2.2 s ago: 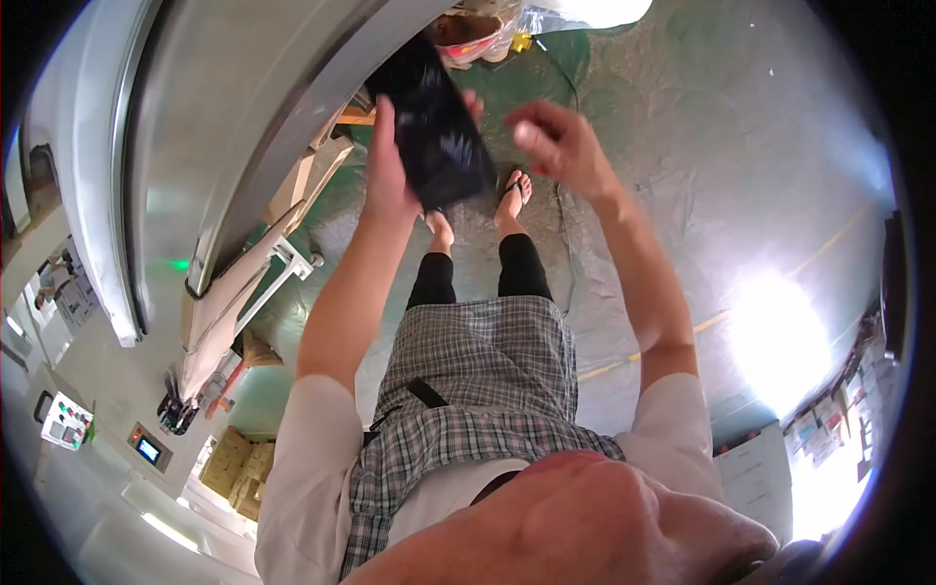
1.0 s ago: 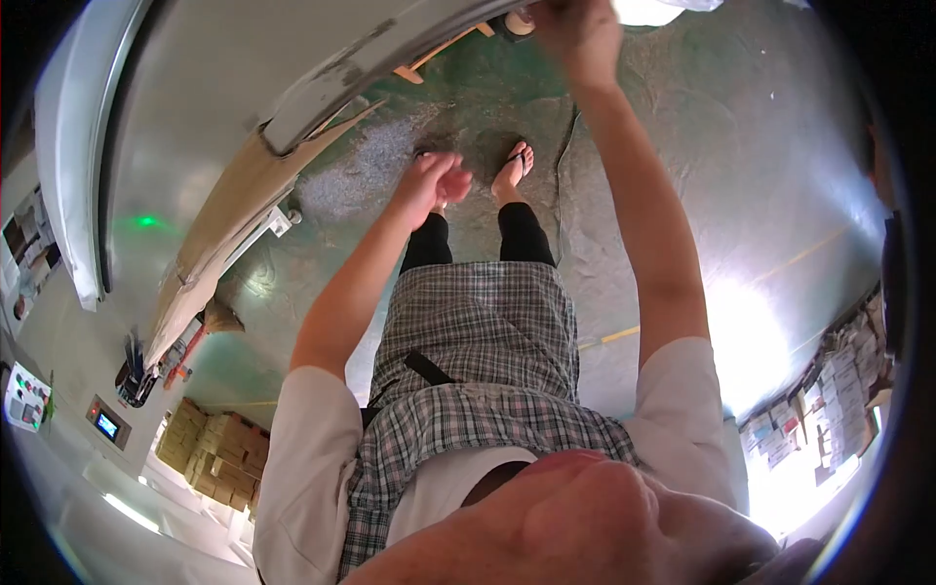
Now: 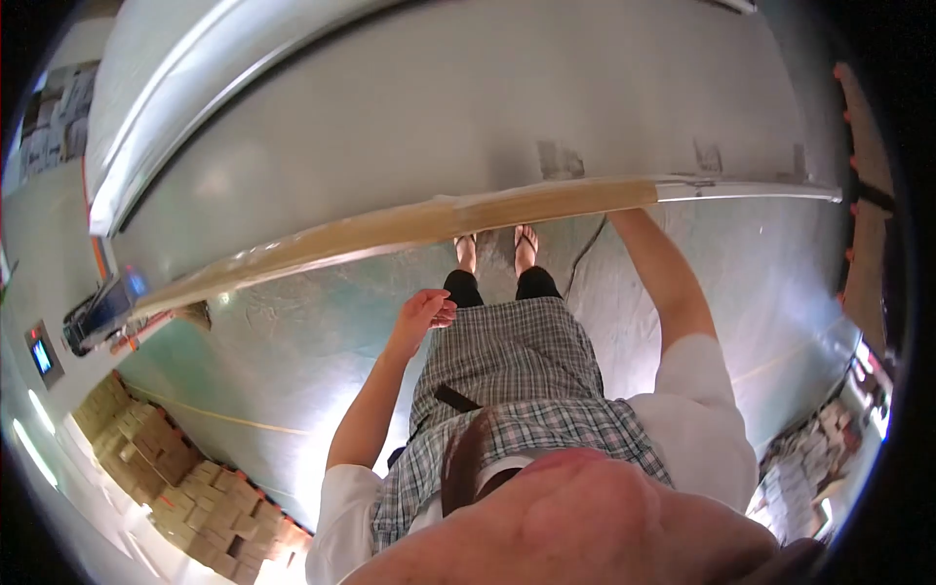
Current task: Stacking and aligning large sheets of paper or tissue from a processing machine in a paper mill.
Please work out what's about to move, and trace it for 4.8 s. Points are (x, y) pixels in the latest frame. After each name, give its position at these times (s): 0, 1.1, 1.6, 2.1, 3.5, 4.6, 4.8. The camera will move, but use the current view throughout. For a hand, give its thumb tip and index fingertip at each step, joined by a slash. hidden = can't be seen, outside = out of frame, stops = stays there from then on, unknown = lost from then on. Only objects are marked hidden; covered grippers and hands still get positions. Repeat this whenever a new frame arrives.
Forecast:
small orange packet: hidden hidden (749, 436) (715, 536) (632, 575) (568, 583) (565, 578)
left hand: (433, 293)/(442, 292) (326, 279)/(342, 256) (468, 171)/(473, 161) (477, 145)/(473, 133) (470, 128)/(464, 116) (390, 203)/(387, 152) (391, 194)/(386, 141)
right hand: (510, 144)/(506, 129) (579, 184)/(576, 175) (767, 422)/(759, 419) (703, 564)/(698, 559) outside outside/(560, 584) outside/(561, 581)

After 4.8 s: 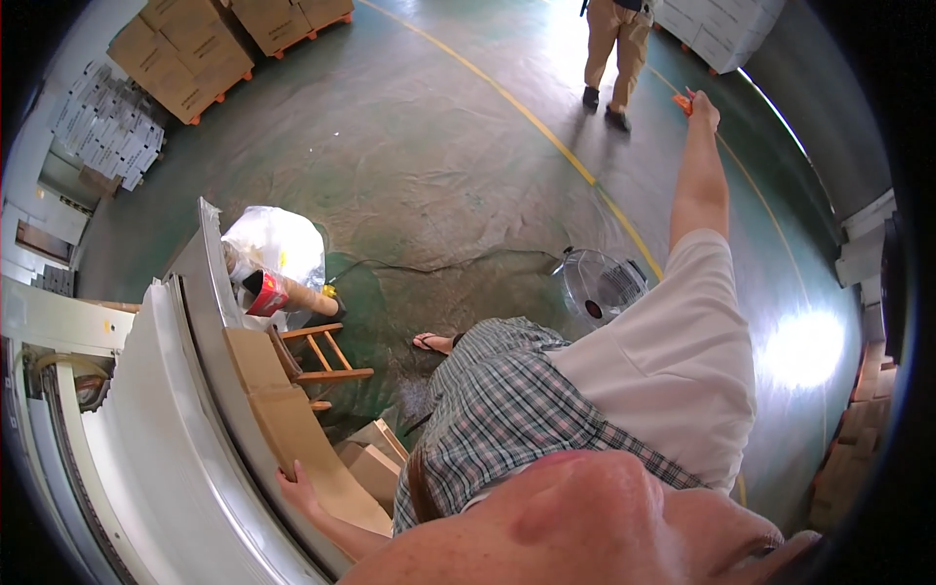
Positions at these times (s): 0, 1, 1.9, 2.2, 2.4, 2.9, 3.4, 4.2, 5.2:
small orange packet: (683, 102) (667, 106) (419, 98) (357, 114) (357, 114) (357, 114) (357, 114) hidden hidden
left hand: (295, 463)/(280, 466) (295, 465)/(277, 471) (297, 455)/(288, 463) (303, 461)/(292, 468) (308, 466)/(297, 474) (316, 465)/(303, 473) (315, 467)/(301, 473) outside outside
right hand: (695, 96)/(690, 104) (674, 95)/(684, 101) (388, 112)/(388, 96) (318, 191)/(294, 175) (279, 160)/(265, 135) (274, 193)/(260, 168) (343, 71)/(338, 61) (250, 402)/(251, 408) (283, 505)/(303, 504)

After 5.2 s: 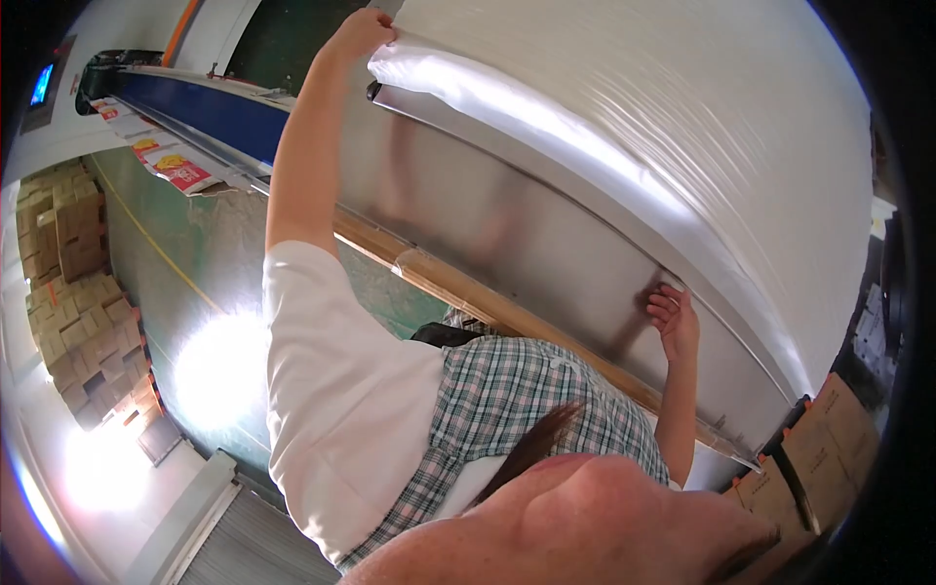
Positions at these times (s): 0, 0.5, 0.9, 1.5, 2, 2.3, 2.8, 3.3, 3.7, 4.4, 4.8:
long stack of white tissue sheets: hidden hidden hidden hidden (616, 134) (626, 137) (675, 193) (710, 236) (731, 269) (707, 298) (628, 334)
left hand: (391, 33)/(386, 28) (395, 49)/(399, 27) (413, 46)/(411, 25) outside outside (537, 42)/(507, 24) (537, 122)/(568, 73) (482, 90)/(507, 21) (446, 67)/(476, 18) (401, 58)/outside (368, 215)/(378, 170)
right hand: (689, 290)/(663, 289) (688, 282)/(663, 282) (690, 283)/(664, 284) (696, 268)/(675, 268) (691, 278)/(668, 279) (689, 280)/(666, 281) (581, 106)/(587, 83) (771, 325)/(791, 295) (795, 382)/(808, 364) (801, 433)/(814, 428) (743, 434)/(758, 424)

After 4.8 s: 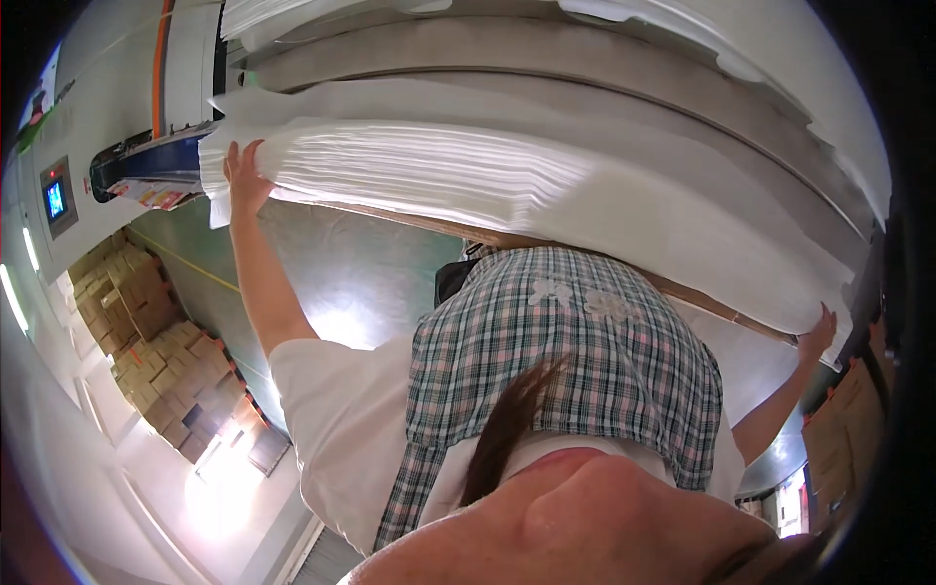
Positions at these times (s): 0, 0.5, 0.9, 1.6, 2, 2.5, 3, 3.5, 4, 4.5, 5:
long stack of white tissue sheets: (541, 183) (564, 132) (549, 100) (530, 47) (420, 62) (421, 72) (424, 72) (418, 63) (419, 70) (488, 61) (528, 137)
left hand: (272, 173)/(260, 140) (266, 99)/(285, 70) (256, 69)/(248, 53) (233, 117)/(221, 117) (225, 104)/(220, 106) (237, 107)/(237, 112) (240, 107)/(232, 111) (212, 134)/(207, 127) (264, 104)/(257, 96) (264, 74)/(256, 64) (218, 139)/(214, 131)
right hand: (811, 320)/(826, 302) (838, 277)/(836, 252) (866, 258)/(872, 242) (305, 104)/(268, 101) (267, 61)/(272, 51) (250, 72)/(257, 63) (237, 78)/(246, 71) (267, 99)/(268, 92) (253, 96)/(247, 90) (281, 110)/(265, 108) (589, 167)/(579, 141)

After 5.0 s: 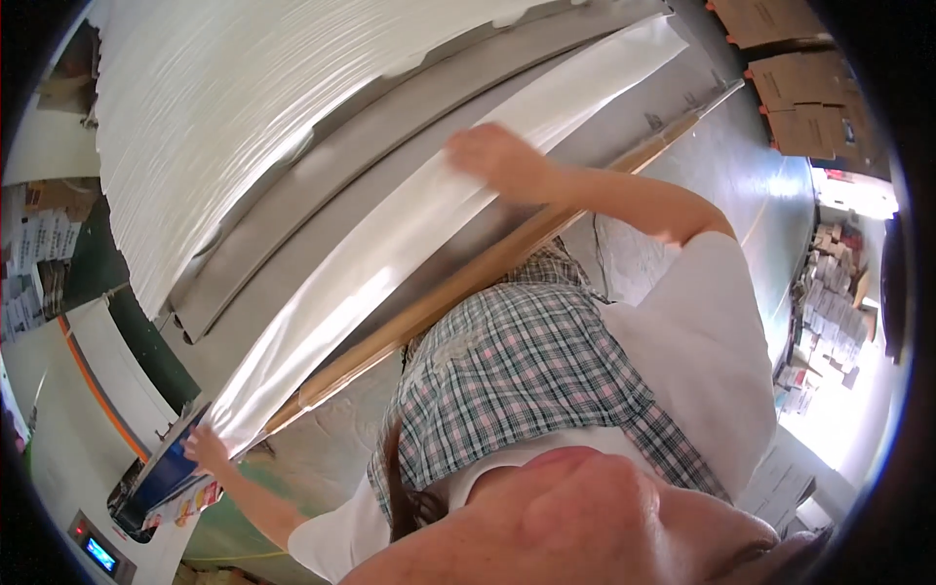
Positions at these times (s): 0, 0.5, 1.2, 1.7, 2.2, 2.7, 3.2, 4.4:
long stack of white tissue sheets: (417, 219) (445, 178) (443, 272) (389, 279) (342, 309) (274, 377) (208, 456) (208, 456)
left hand: (207, 432)/(197, 428) (276, 311)/(251, 315) (337, 291)/(313, 282) (498, 210)/(465, 184) (446, 214)/(411, 214) (361, 269)/(337, 267) (147, 345)/(149, 341) (225, 250)/(182, 218)
right hand: (477, 170)/(455, 163) (600, 31)/(596, 18) (551, 150)/(506, 141) (557, 153)/(514, 137) (547, 147)/(518, 137) (390, 251)/(395, 237) (340, 147)/(338, 184) (325, 190)/(331, 212)

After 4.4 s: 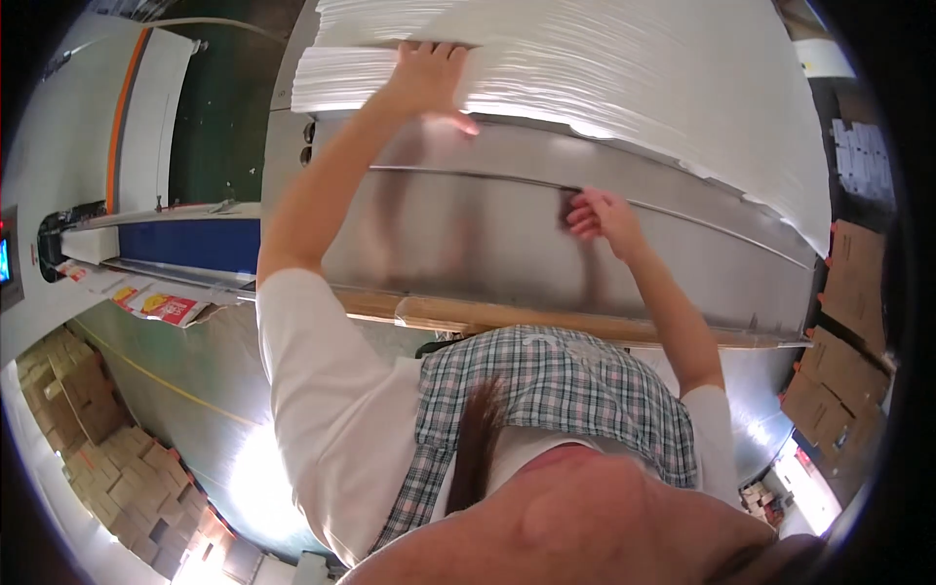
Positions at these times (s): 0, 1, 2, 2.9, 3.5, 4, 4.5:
long stack of white tissue sheets: (578, 99) (698, 154) (660, 243) (620, 229) (650, 216) (611, 214) (642, 222)
left hand: (470, 118)/(460, 51) (371, 118)/(372, 52) (301, 174)/(292, 120) (340, 174)/(346, 156) (618, 253)/(621, 228) (334, 181)/(321, 165) (458, 125)/(443, 127)
right hand: (598, 180)/(575, 193) (797, 250)/(796, 207) (804, 270)/(813, 259) (789, 275)/(786, 263) (736, 218)/(734, 190) (726, 262)/(727, 254) (727, 258)/(733, 241)

